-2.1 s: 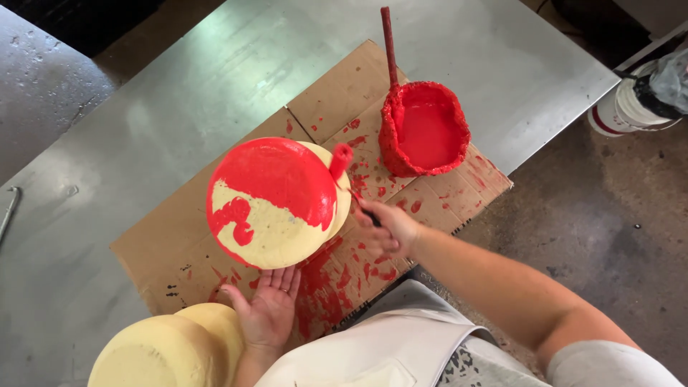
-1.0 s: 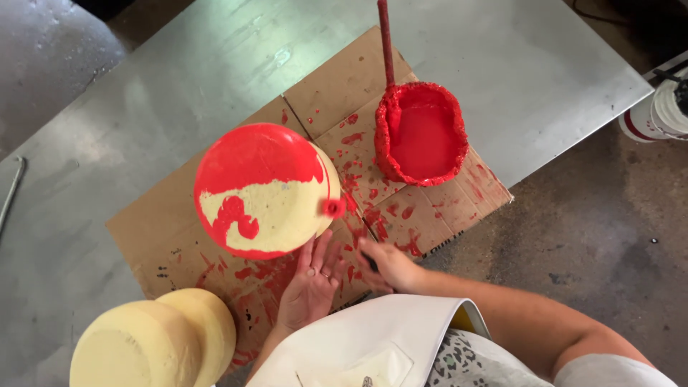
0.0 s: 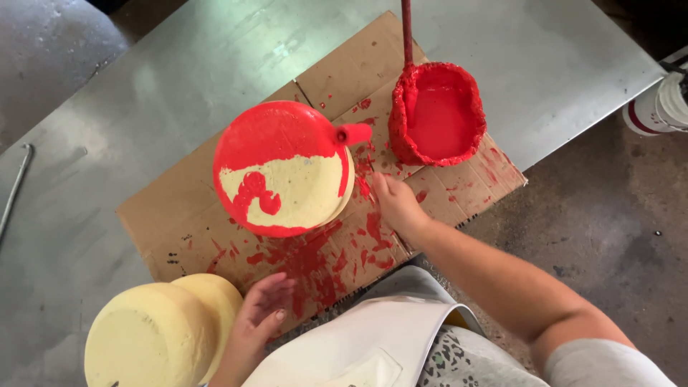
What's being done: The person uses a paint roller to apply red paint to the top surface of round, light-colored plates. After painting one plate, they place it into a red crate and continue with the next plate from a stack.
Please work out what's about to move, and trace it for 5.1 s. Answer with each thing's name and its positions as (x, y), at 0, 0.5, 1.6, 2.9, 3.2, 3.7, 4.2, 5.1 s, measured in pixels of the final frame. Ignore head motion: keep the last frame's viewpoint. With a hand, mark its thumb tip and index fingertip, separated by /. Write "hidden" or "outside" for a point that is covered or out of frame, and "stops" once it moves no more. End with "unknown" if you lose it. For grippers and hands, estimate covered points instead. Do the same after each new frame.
small red paint roller: (354, 135) (344, 190) (369, 133) (341, 213) (345, 147) (306, 249) (207, 202) (223, 186)
left hand: (284, 313)/(283, 279) (217, 319)/(197, 293) (210, 325)/(188, 294) (209, 320)/(191, 289) (209, 322)/(193, 291) (207, 323)/(191, 293) (209, 324)/(195, 295) (206, 324)/(193, 299)
right hand: (376, 174)/(382, 199) (370, 221)/(381, 258) (387, 181)/(374, 203) (363, 249)/(364, 278) (356, 197)/(354, 227) (333, 277)/(341, 304) (262, 218)/(263, 195) (253, 164)/(264, 163)

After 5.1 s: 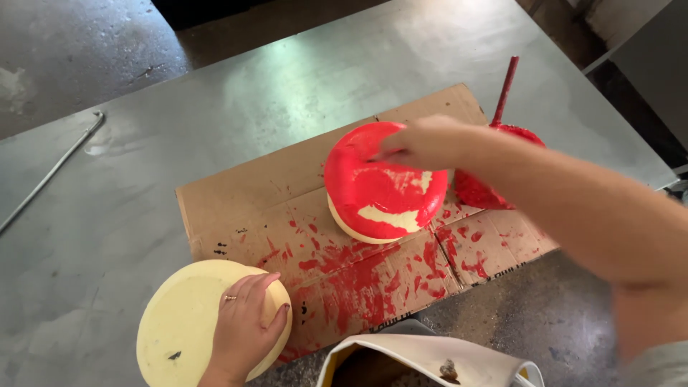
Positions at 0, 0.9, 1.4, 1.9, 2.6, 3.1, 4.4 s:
small red paint roller: (347, 175) (433, 169) (415, 149) (361, 210) (417, 217) (443, 222) (366, 234)
right hand: (388, 161)/(386, 164) (488, 152)/(474, 155) (468, 140)/(451, 139) (452, 209)/(397, 200) (509, 242)/(454, 213) (485, 263)/(470, 254) (416, 268)/(402, 279)

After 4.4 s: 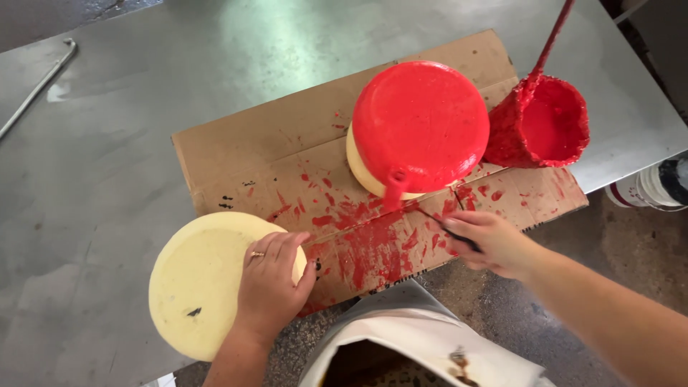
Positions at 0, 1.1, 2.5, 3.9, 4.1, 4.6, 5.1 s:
small red paint roller: (396, 189) (474, 167) (477, 170) (498, 125) (507, 116) (514, 109) (488, 148)
left hand: (310, 262)/(305, 238) (297, 261)/(293, 235) stops
right hand: (450, 225)/(433, 236) (532, 195)/(512, 203) (516, 205)/(504, 211) (546, 161)/(526, 167) (552, 154)/(527, 162) (559, 151)/(541, 153) (534, 180)/(524, 168)

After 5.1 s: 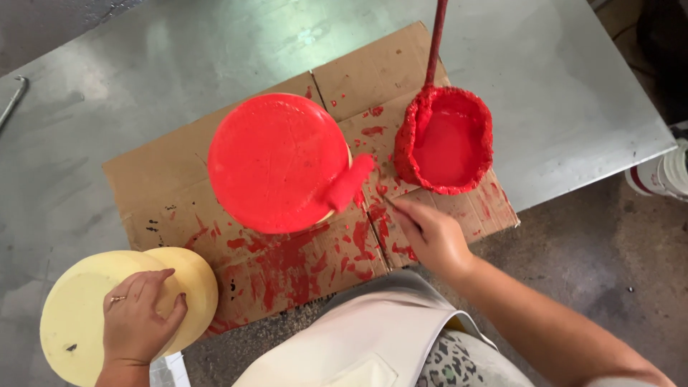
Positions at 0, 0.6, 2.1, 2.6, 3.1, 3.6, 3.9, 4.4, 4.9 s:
small red paint roller: (350, 183) (353, 149) (345, 228) (248, 197) (356, 229) (235, 132) (280, 168) (241, 98) (368, 198)
left hand: (176, 297)/(170, 274) (176, 296)/(169, 273) (193, 303)/(180, 278) (147, 335)/(133, 309) (99, 354)/(85, 337) (105, 352)/(94, 335) (111, 344)/(97, 329) (117, 337)/(103, 321) (107, 344)/(93, 328)
right hand: (398, 218)/(393, 203) (389, 194)/(383, 185) (375, 260)/(370, 253) (272, 247)/(272, 244) (379, 298)/(384, 269) (302, 177)/(270, 141) (345, 206)/(311, 178) (290, 120)/(280, 100) (410, 261)/(417, 247)

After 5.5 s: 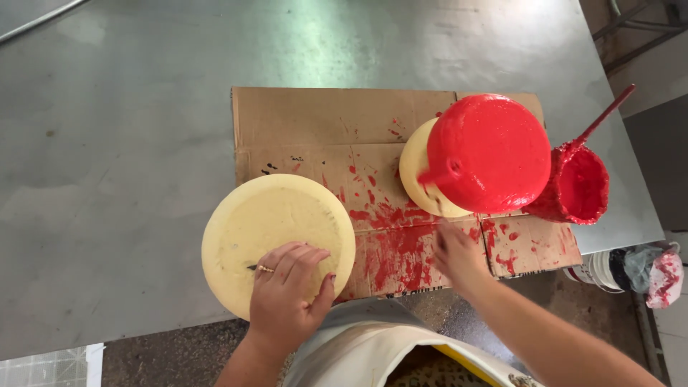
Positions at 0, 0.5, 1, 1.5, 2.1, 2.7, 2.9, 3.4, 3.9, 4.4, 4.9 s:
small red paint roller: (441, 173) (466, 217) (567, 128) (468, 103) (491, 126) (536, 101) (504, 87) (500, 222) (627, 198) (579, 211) (546, 212)
left hand: (328, 274)/(326, 256) (331, 275)/(328, 254) (325, 264)/(308, 235) (303, 264)/(276, 232) (300, 267)/(271, 231) (308, 258)/(283, 229) (300, 261)/(277, 232) (314, 256)/(288, 227) (309, 255)/(287, 226) (307, 256)/(286, 229) (303, 260)/(281, 229)
right hand: (447, 223)/(434, 234) (480, 264)/(470, 267) (585, 172)/(570, 188) (526, 111)/(499, 100) (558, 139)/(523, 124) (588, 113)/(566, 115) (547, 112)/(527, 112) (540, 253)/(527, 240) (630, 247)/(631, 239) (584, 250)/(582, 249) (550, 248)/(546, 250)

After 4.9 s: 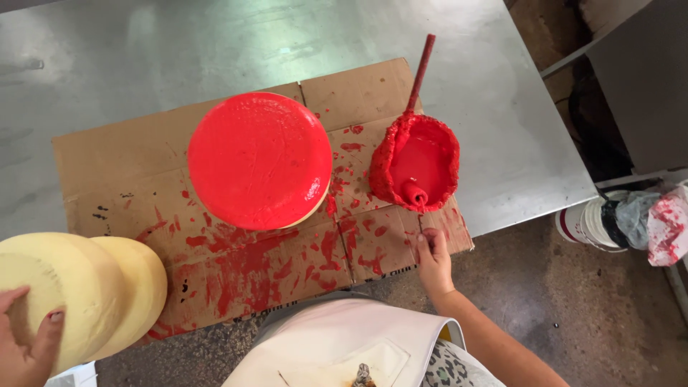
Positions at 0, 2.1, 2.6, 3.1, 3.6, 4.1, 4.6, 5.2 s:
left hand: (57, 315)/(27, 288) (250, 321)/(260, 302) outside outside outside outside outside outside

